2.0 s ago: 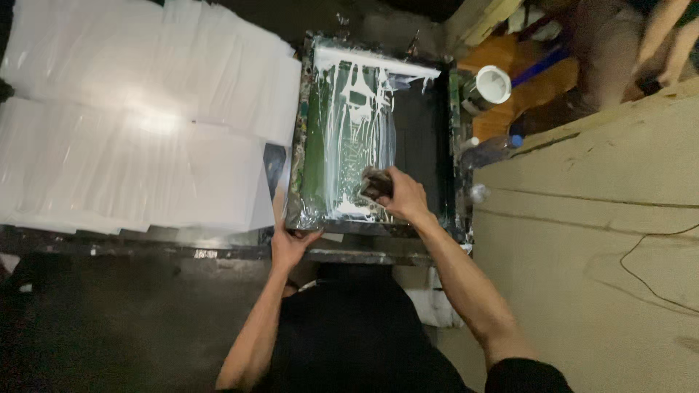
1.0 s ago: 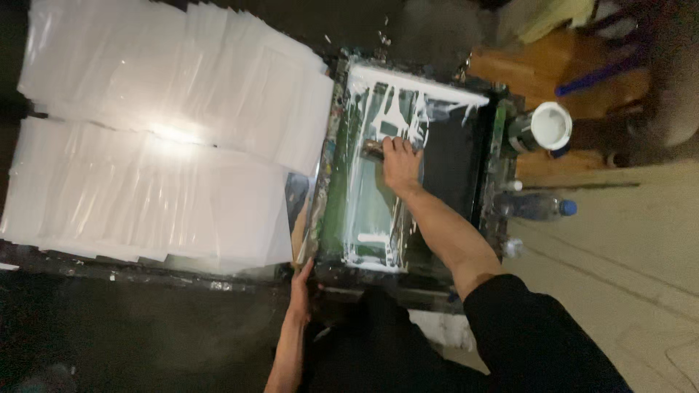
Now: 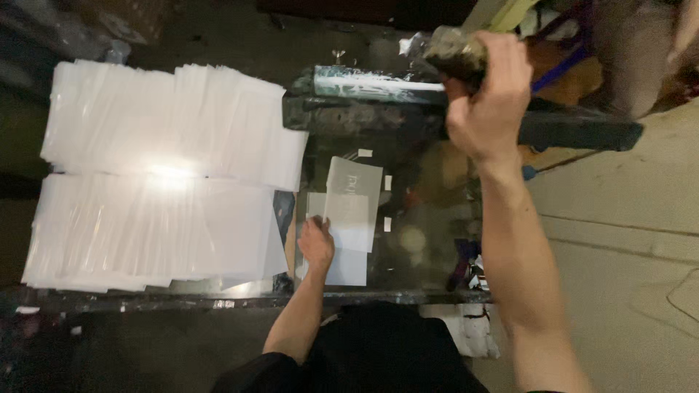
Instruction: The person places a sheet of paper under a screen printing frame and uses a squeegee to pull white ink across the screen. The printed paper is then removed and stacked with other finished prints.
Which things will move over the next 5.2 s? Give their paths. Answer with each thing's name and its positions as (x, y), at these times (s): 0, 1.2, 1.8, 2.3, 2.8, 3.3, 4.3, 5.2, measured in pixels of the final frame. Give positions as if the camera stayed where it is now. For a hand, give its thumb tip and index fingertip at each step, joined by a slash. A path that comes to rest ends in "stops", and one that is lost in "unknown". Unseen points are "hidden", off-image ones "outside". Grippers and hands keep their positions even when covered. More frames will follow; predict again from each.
screen printing frame: (448, 109) (454, 69) (457, 63) (394, 179) (386, 195) (382, 183) (378, 186) (453, 100)
ink-stained squeegee: (450, 52) outside outside (395, 235) (363, 110) (364, 205) (362, 157) (428, 23)
translucent white sheet: (336, 249) (354, 199) (358, 195) hidden hidden hidden hidden (352, 198)
left hand: (325, 226)/(318, 230) (374, 219)/(367, 197) (375, 211)/(364, 188) (333, 270)/(317, 250) (333, 292)/(313, 276) (335, 286)/(320, 272) (330, 284)/(303, 290) (329, 233)/(311, 233)
right hand: (455, 90)/(473, 53) (457, 16)/outside (459, 11)/outside (412, 250)/(413, 238) (378, 129)/(362, 106) (380, 216)/(366, 202) (373, 176)/(367, 155) (450, 76)/(453, 25)

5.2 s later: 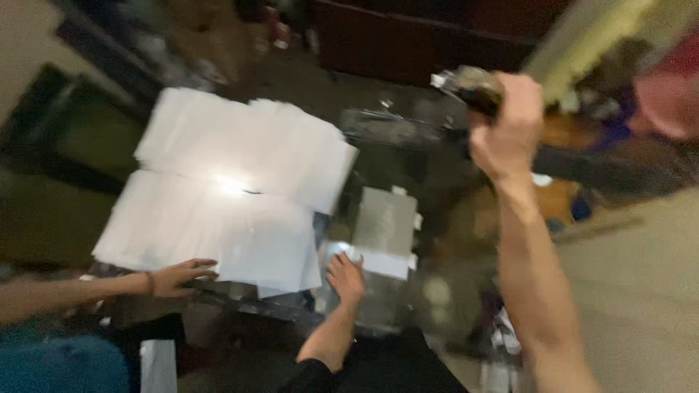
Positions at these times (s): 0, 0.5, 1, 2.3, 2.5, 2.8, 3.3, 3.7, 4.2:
screen printing frame: (486, 147) (467, 133) (451, 121) hidden hidden (424, 210) (414, 218) (413, 221) (410, 223)
ink-stained squeegee: (472, 87) (484, 76) (495, 64) hidden hidden (409, 251) (396, 219) (387, 242) (387, 221)
translucent white sheet: (386, 231) (284, 244) hidden hidden hidden hidden hidden hidden hidden
left hand: (359, 259)/(342, 256) (271, 261)/(269, 267) (307, 284)/(294, 265) (405, 276)/(397, 255) (384, 273)/(381, 266) (347, 292)/(327, 277) (326, 284)/(324, 297) (327, 287)/(322, 305) (327, 289)/(321, 304)

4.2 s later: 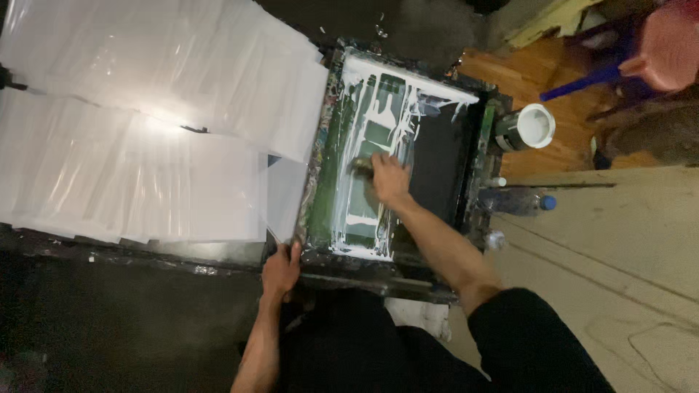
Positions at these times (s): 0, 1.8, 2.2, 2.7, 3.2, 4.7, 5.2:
screen printing frame: (395, 169) (551, 90) (530, 97) (562, 97) (558, 109) (395, 172) (387, 176)
ink-stained squeegee: (368, 166) hidden outside outside (582, 14) (387, 63) (366, 207)
translucent white sheet: (284, 199) (336, 218) (355, 188) (334, 194) (358, 181) hidden hidden
left hand: (303, 245)/(295, 256) (356, 258)/(348, 223) (369, 223)/(364, 196) (354, 218)/(342, 194) (379, 203)/(377, 182) (322, 272)/(293, 243) (329, 266)/(302, 238)
right hand: (377, 184)/(375, 165) (594, 61)/(596, 67) (573, 66)/(606, 28) (573, 32)/(613, 24) (566, 46)/(620, 28) (400, 82)/(387, 60) (376, 224)/(373, 203)

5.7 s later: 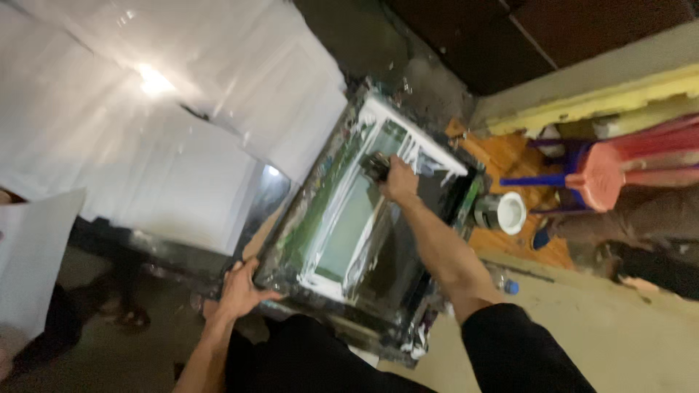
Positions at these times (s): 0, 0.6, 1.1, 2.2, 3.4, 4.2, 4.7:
screen printing frame: (371, 218) (393, 228) (566, 257) (604, 260) (538, 233) (386, 217) (385, 211)
ink-stained squeegee: (378, 168) (367, 282) (619, 213) (641, 204) (591, 199) (347, 243) (331, 255)
translucent white sheet: hidden hidden hidden (309, 129) (360, 232) hidden hidden
left hand: (285, 307)/(263, 278) (304, 298)/(279, 269) (334, 229)/(300, 212) (311, 133)/(305, 108) (366, 251)/(372, 223) (282, 303)/(263, 279) (283, 301)/(259, 276)
right hand: (382, 189)/(389, 167) (370, 306)/(380, 291) (592, 226)/(665, 227) (613, 226)/(667, 217) (577, 210)/(606, 217) (348, 268)/(355, 242) (339, 270)/(342, 252)

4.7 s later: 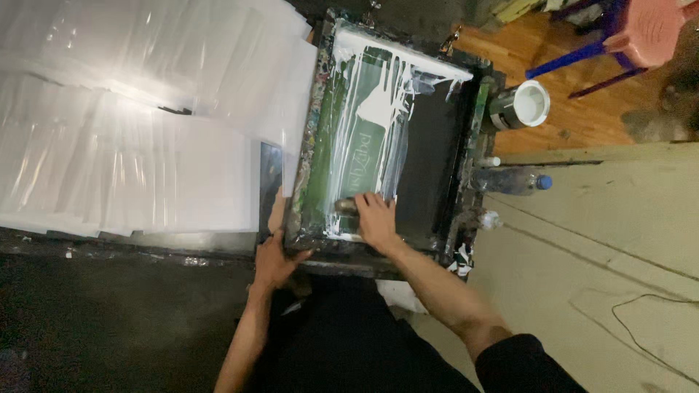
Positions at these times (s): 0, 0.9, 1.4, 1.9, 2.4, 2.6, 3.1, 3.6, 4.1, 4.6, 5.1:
screen printing frame: (391, 147) (476, 147) (516, 115) (569, 73) (553, 75) (542, 75) (474, 112) (428, 136) (394, 155) stops
ink-stained squeegee: (352, 206) (509, 156) hidden hidden hidden hidden hidden hidden (353, 226) (374, 117) (363, 159)
translucent white sheet: hidden (366, 205) (369, 168) (263, 173) (244, 185) (244, 185) (244, 185) (244, 185) hidden hidden hidden
translucent white sheet: (293, 147) (293, 147) (293, 147) (293, 147) (328, 152) (328, 156) (371, 169) (405, 213) stops
left hand: (318, 260)/(291, 245) (337, 184)/(322, 171) (327, 179)/(310, 174) (228, 188)/(214, 190) (309, 170)/(304, 155) (355, 194)/(352, 165) (391, 202)/(389, 178) (381, 203)/(372, 181) (323, 263)/(301, 234) (325, 265)/(302, 237) (322, 262)/(291, 241)
right hand: (363, 218)/(361, 201) (506, 184)/(528, 166) unknown

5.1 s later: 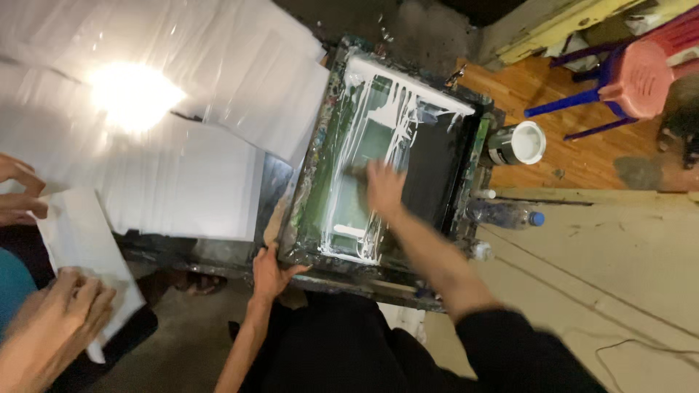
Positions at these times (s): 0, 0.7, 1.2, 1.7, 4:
screen printing frame: (388, 175) (480, 177) (580, 105) (483, 63) hidden
ink-stained squeegee: (363, 175) (498, 173) (624, 5) outside hidden
translucent white sheet: (402, 231) (402, 231) (308, 219) (174, 213) hidden
left hand: (312, 273)/(282, 249) (349, 187)/(338, 152) (259, 226)/(254, 236) (239, 165)/(214, 153) (380, 192)/(380, 161)
right hand: (373, 186)/(372, 166) (489, 202)/(521, 184) (613, 37)/(674, 19) outside unknown

